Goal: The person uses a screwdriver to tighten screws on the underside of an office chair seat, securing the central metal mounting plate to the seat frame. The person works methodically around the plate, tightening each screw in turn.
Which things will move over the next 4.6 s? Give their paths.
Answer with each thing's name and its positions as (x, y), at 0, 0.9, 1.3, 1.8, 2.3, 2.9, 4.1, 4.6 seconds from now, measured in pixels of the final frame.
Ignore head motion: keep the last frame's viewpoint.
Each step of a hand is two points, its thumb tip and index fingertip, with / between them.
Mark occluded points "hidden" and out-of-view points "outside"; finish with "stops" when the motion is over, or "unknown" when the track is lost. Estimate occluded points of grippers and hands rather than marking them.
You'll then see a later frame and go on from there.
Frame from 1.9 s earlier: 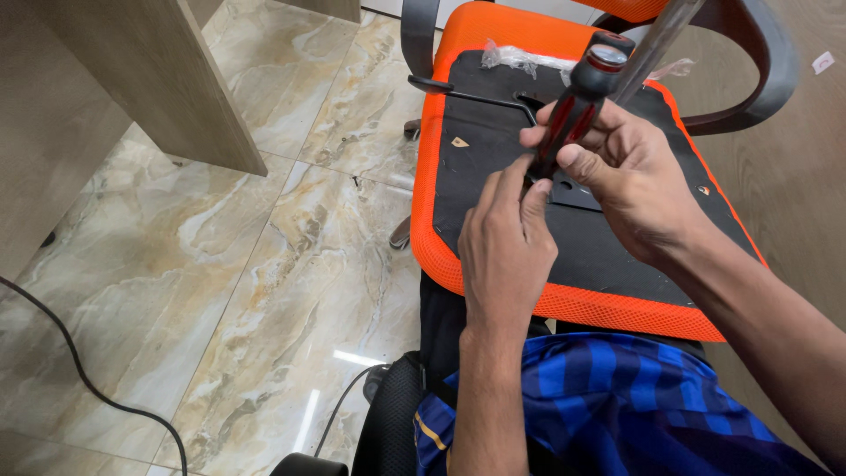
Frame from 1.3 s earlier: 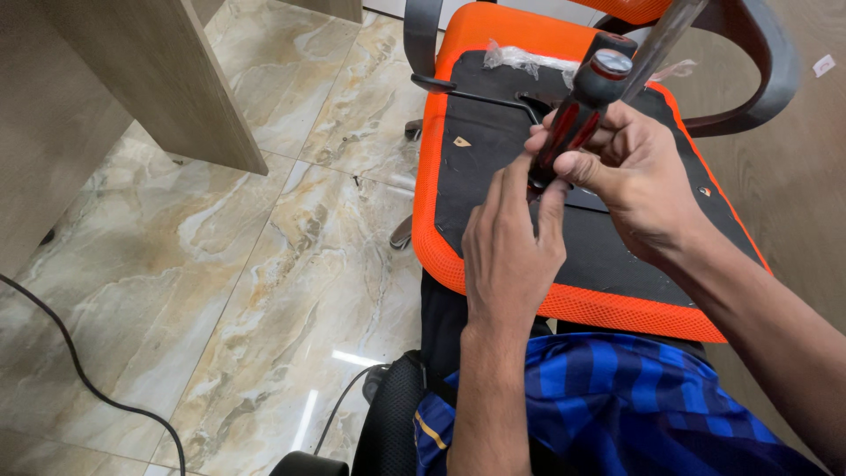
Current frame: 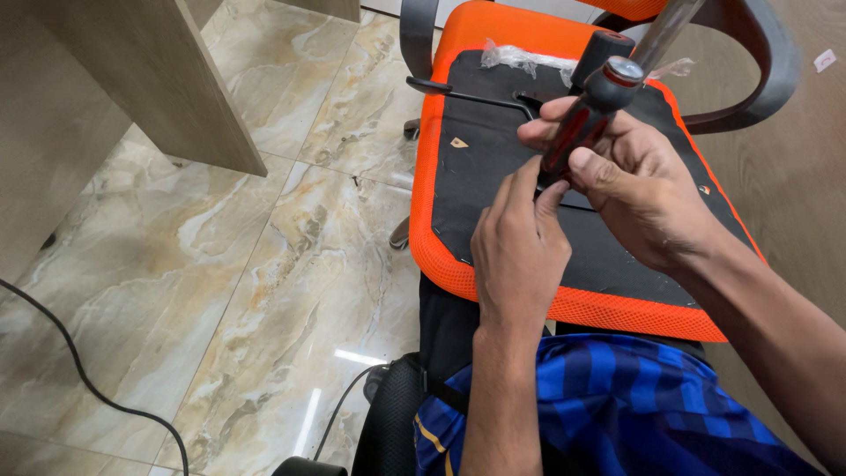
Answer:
red and black screwdriver: (579, 128) (587, 132) (579, 135) (573, 144) (582, 145) (567, 144) stops
left hand: (561, 187)/(544, 157) (568, 183)/(548, 159) (559, 190)/(537, 168) (564, 186)/(545, 162) (568, 190)/(552, 168) (564, 194)/(541, 165) (562, 193)/(534, 171) (559, 192)/(536, 164)
right hand: (574, 162)/(558, 121) (562, 162)/(559, 124) (557, 167)/(561, 125) (557, 170)/(560, 116) (572, 173)/(554, 139) (567, 169)/(554, 133) (554, 176)/(555, 126) (551, 174)/(554, 116)

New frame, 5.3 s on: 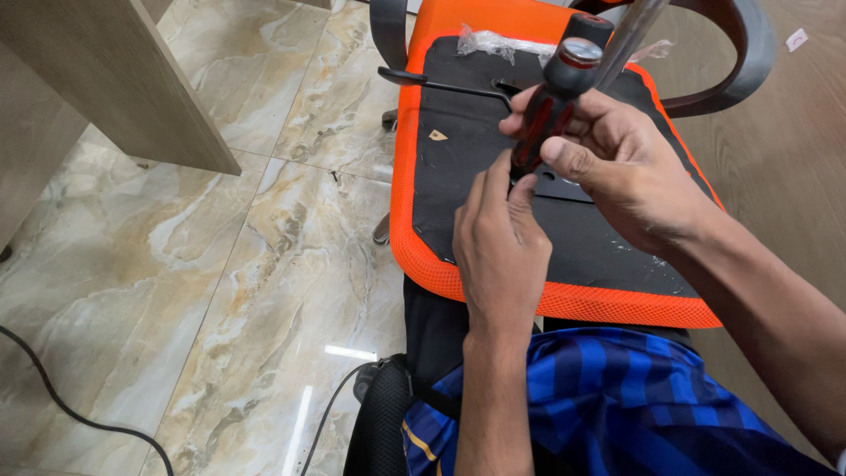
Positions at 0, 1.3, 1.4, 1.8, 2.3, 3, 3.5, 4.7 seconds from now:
red and black screwdriver: (542, 123) (570, 114) (571, 117) (559, 124) (551, 130) (547, 127) (543, 125) (551, 122)
left hand: (532, 177)/(520, 148) (507, 214)/(509, 200) (501, 224)/(504, 211) (493, 238)/(490, 216) (493, 226)/(489, 224) (517, 198)/(510, 180) (533, 179)/(514, 155) (535, 177)/(516, 151)
right hand: (543, 154)/(528, 107) (547, 137)/(544, 96) (558, 138)/(547, 100) (542, 154)/(549, 114) (541, 168)/(520, 131) (545, 161)/(523, 125) (526, 163)/(521, 116) (536, 151)/(527, 118)

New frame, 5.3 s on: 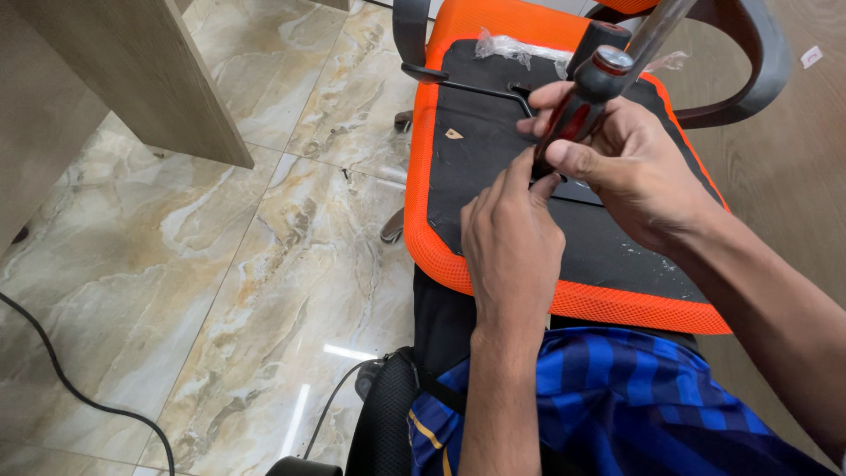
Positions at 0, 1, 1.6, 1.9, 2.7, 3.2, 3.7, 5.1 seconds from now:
red and black screwdriver: (568, 124) (579, 124) (571, 122) (537, 118) (583, 129) (576, 119) (562, 122) (568, 120)
left hand: (549, 176)/(539, 152) (570, 182)/(536, 152) (556, 173)/(534, 147) (533, 168)/(527, 145) (557, 188)/(550, 155) (551, 174)/(531, 147) (551, 172)/(536, 146) (556, 169)/(548, 151)
right hand: (551, 157)/(543, 105) (556, 149)/(567, 109) (553, 144)/(557, 100) (565, 139)/(547, 96) (592, 146)/(557, 97) (558, 137)/(551, 113) (552, 148)/(544, 102) (572, 134)/(554, 96)

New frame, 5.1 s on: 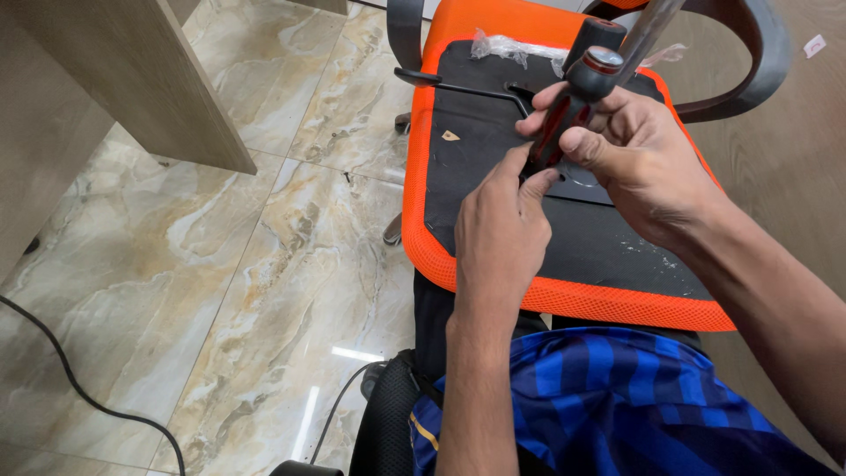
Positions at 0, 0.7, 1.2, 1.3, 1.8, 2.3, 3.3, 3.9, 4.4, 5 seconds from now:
red and black screwdriver: (559, 123) (559, 129) (554, 123) (557, 127) (557, 119) (569, 123) (563, 125) (575, 125) (648, 152) (690, 147)
left hand: (549, 171)/(541, 154) (549, 177)/(541, 161) (547, 171)/(532, 148) (551, 170)/(542, 150) (550, 176)/(531, 141) (552, 175)/(543, 154) (548, 177)/(532, 144) (516, 209)/(509, 186) (504, 248)/(507, 220) (533, 235)/(528, 215)
right hand: (562, 137)/(544, 99) (574, 143)/(546, 106) (545, 142)/(537, 111) (559, 137)/(536, 106) (547, 136)/(537, 106) (560, 136)/(552, 111) (556, 135)/(551, 99) (584, 111)/(572, 93) (688, 96)/(665, 107) (734, 100)/(710, 105)

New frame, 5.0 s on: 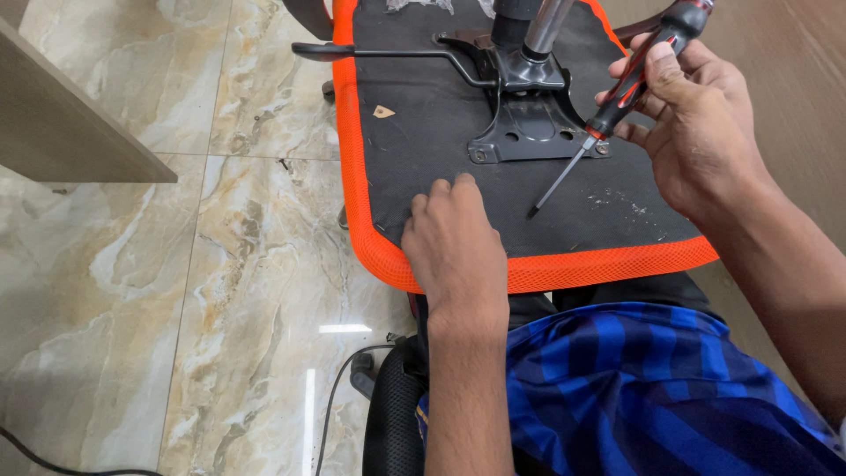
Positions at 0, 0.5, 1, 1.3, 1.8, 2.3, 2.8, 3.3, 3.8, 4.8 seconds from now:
red and black screwdriver: (621, 100) (712, 59) (694, 59) (688, 62) (691, 59) (684, 52) (692, 44) (681, 39) (687, 35) (691, 38)
left hand: (474, 223)/(465, 201) (598, 141)/(598, 126) (588, 157)/(587, 143) (585, 160)/(586, 145) (580, 160)/(585, 146) (588, 153)/(585, 139) (663, 100)/(638, 71) (663, 83)/(644, 76) (671, 77)/(654, 71) (671, 83)/(660, 69)
right hand: (661, 41)/(636, 48) (773, 6)/(764, 11) (736, 14)/(731, 12) (731, 16)/(725, 14) (732, 12)/(724, 13) (682, 29)/(723, 8) (663, 41)/(711, 18) (688, 28)/outside (679, 32)/(688, 4) (718, 4)/outside

